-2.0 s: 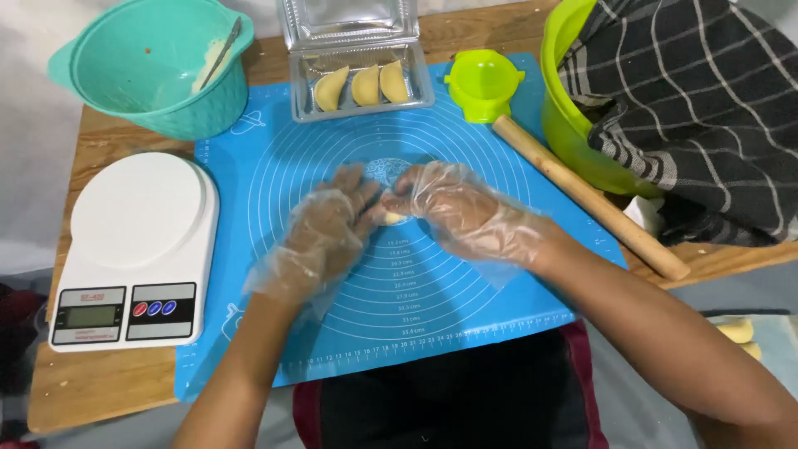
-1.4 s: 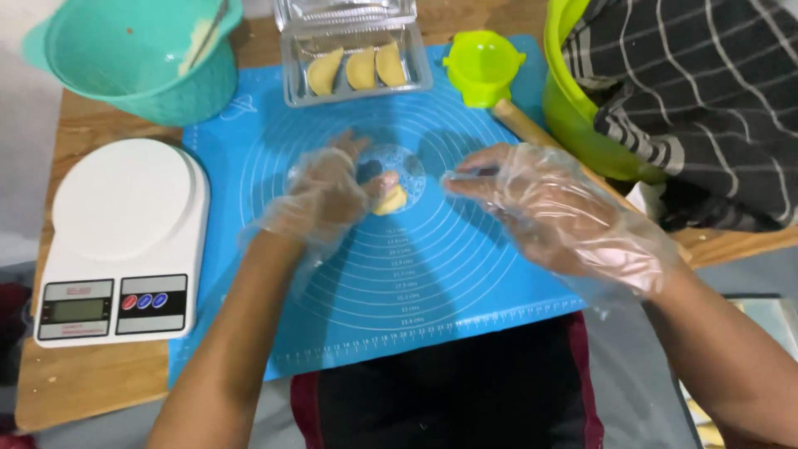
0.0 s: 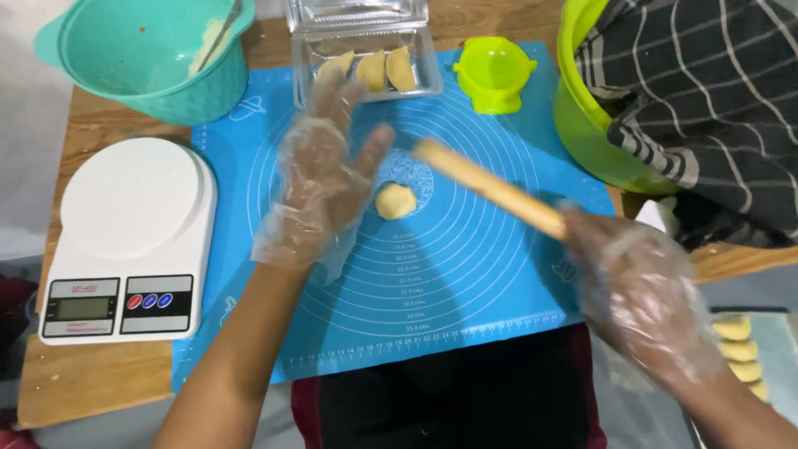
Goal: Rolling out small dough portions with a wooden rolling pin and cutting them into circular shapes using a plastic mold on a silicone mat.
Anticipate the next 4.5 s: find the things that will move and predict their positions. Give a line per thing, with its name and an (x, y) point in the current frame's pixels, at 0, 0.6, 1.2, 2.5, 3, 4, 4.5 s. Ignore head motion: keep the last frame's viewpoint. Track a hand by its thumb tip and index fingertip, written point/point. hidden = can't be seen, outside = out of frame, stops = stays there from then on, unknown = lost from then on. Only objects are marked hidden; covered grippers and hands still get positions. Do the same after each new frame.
wooden rolling pin: (524, 207) (396, 203) (391, 182) (403, 229) (396, 218) (380, 176) (391, 203)
small piece of pale yellow dough: (395, 201) (395, 201) (395, 194) (403, 219) (396, 210) (388, 179) (395, 198)
left hand: (389, 129)/(359, 74) (371, 129)/(351, 69) (355, 116)/(324, 66) (371, 181)/(322, 131) (355, 153)/(299, 97) (338, 97)/(290, 48) (352, 144)/(310, 101)
right hand: (578, 237)/(569, 220) (425, 187)/(422, 181) (437, 128)/(418, 117) (452, 188)/(449, 168) (448, 163)/(436, 130) (435, 127)/(414, 119) (446, 158)/(422, 132)

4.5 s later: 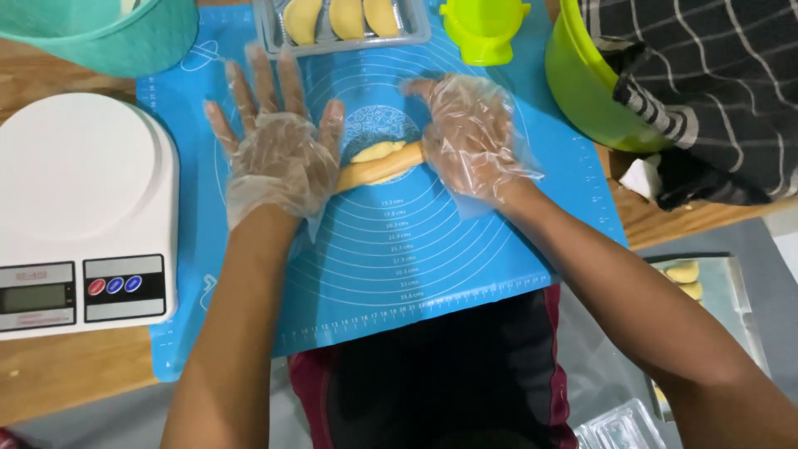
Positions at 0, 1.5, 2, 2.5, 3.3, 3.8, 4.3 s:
wooden rolling pin: (378, 167) (378, 162) (398, 206) (403, 175) (415, 234) (378, 196) (376, 169)
small piece of pale yellow dough: (379, 161) (377, 154) (403, 209) (401, 176) (390, 169) (380, 197) (375, 175)
left hand: (332, 102)/(280, 50) (333, 95)/(271, 31) (384, 210)/(337, 128) (362, 190)/(386, 175) (374, 160)/(369, 153) (349, 149)/(312, 90) (346, 102)/(302, 39)
right hand: (433, 116)/(406, 86) (424, 101)/(408, 83) (443, 182)/(418, 166) (451, 189)/(433, 157) (491, 204)/(480, 173) (441, 197)/(425, 172) (438, 102)/(422, 94)

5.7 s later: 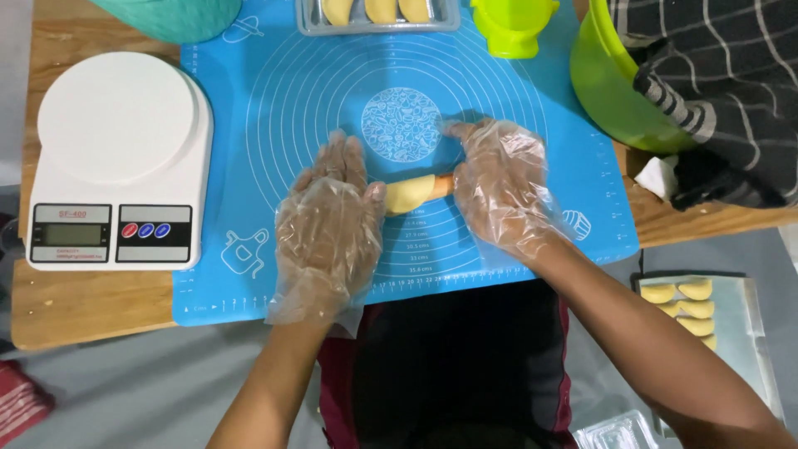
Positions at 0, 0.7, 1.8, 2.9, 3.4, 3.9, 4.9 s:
wooden rolling pin: (405, 195) (406, 185) (409, 186) (411, 196) (433, 225) (409, 173) (404, 139)
small piece of pale yellow dough: (409, 195) (406, 187) (404, 187) (415, 197) (432, 173) (410, 169) (407, 142)
left hand: (381, 185)/(351, 143) (373, 158)/(341, 106) (366, 184)/(340, 132) (399, 191)/(406, 186) (412, 144)/(413, 141) (345, 107)/(319, 70) (377, 77)/(339, 4)
right hand: (455, 158)/(445, 129) (454, 146)/(447, 117) (467, 157)/(451, 150) (469, 202)/(466, 189) (526, 176)/(517, 192) (489, 178)/(471, 156) (447, 77)/(445, 73)

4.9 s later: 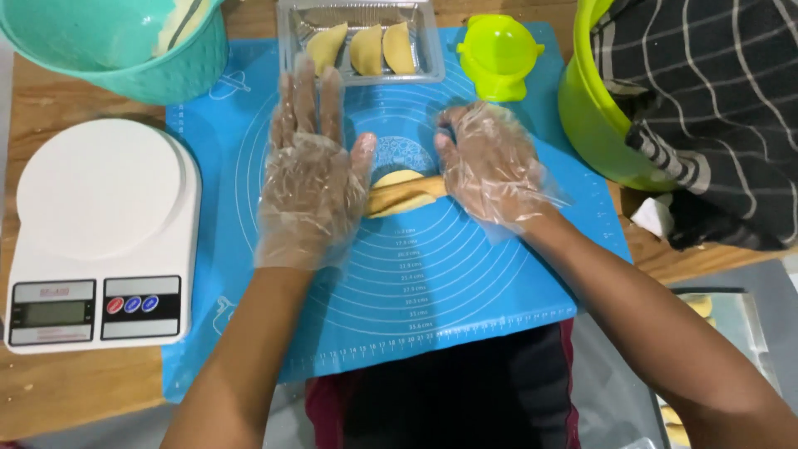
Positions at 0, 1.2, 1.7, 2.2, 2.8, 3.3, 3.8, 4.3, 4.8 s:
wooden rolling pin: (399, 192) (417, 261) (407, 195) (422, 226) (423, 229) (440, 253) (450, 211) (423, 214) (415, 180)
small piece of pale yellow dough: (401, 192) (421, 263) (408, 191) (425, 225) (444, 224) (432, 209) (415, 219) stops
left hand: (368, 134)/(328, 68) (381, 245)/(349, 183) (369, 135)/(326, 79) (426, 253)/(415, 189) (409, 255)/(440, 232) (416, 186)/(417, 178) (316, 169)/(317, 148) (391, 162)/(356, 93) (387, 106)/(352, 30)
right hand: (440, 129)/(437, 122) (471, 242)/(464, 193) (519, 173)/(472, 112) (470, 200)/(452, 159) (489, 234)/(473, 217) (512, 220)/(510, 213) (513, 232)/(505, 201) (460, 158)/(462, 128) (456, 103)/(454, 84)

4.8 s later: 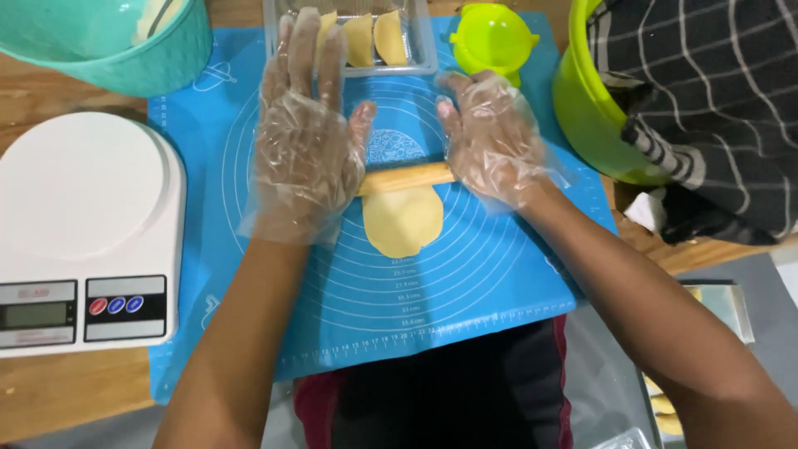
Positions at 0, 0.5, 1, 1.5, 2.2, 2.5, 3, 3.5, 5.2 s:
wooden rolling pin: (405, 177) (412, 203) (404, 168) (411, 209) (413, 217) (413, 197) (411, 188) (403, 201) (425, 259)
left hand: (377, 101)/(339, 23) (376, 163)/(335, 92) (362, 92)/(317, 18) (369, 187)/(335, 121) (377, 217)/(350, 151) (379, 163)/(351, 108) (389, 136)/(422, 119) (374, 152)/(392, 137) (386, 272)/(358, 220)
right hand: (447, 99)/(445, 79) (461, 152)/(449, 125) (447, 107)/(432, 90) (457, 170)/(457, 128) (459, 189)/(442, 165) (460, 168)/(448, 130) (447, 161)/(429, 141) (443, 150)/(427, 135) (479, 212)/(451, 163)

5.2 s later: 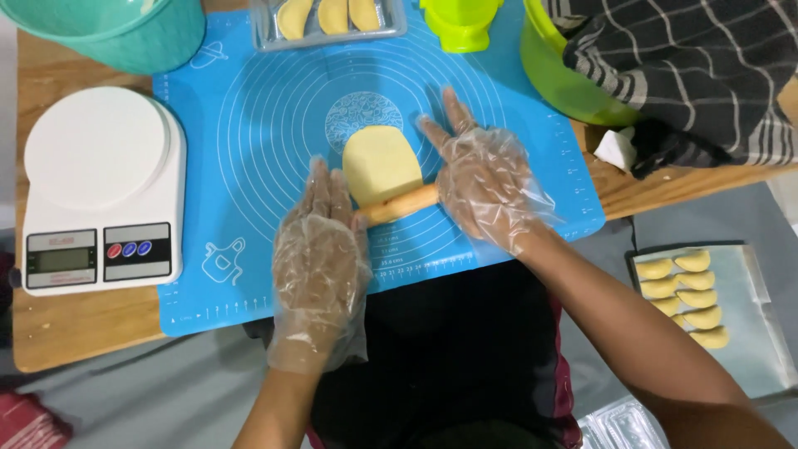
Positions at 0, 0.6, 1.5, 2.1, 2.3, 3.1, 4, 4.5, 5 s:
wooden rolling pin: (399, 206) (414, 237) (556, 213) (501, 145) (405, 147) (385, 118) (380, 104) (376, 95) (376, 98)
small piece of pale yellow dough: (382, 171) (382, 171) (390, 192) (385, 164) stops
left hand: (359, 213)/(332, 169) (362, 231)/(345, 200) (386, 139)/(379, 147) (321, 144)/(312, 138) (318, 101)/(297, 69) (350, 58)/outside (337, 22)/outside outside (327, 17)/outside
right hand: (450, 162)/(420, 118) (460, 218)/(436, 185) (582, 219)/(578, 188) (545, 174)/(537, 138) (471, 153)/(455, 133) (403, 70)/(418, 15) (394, 33)/outside (393, 16)/outside (391, 20)/outside

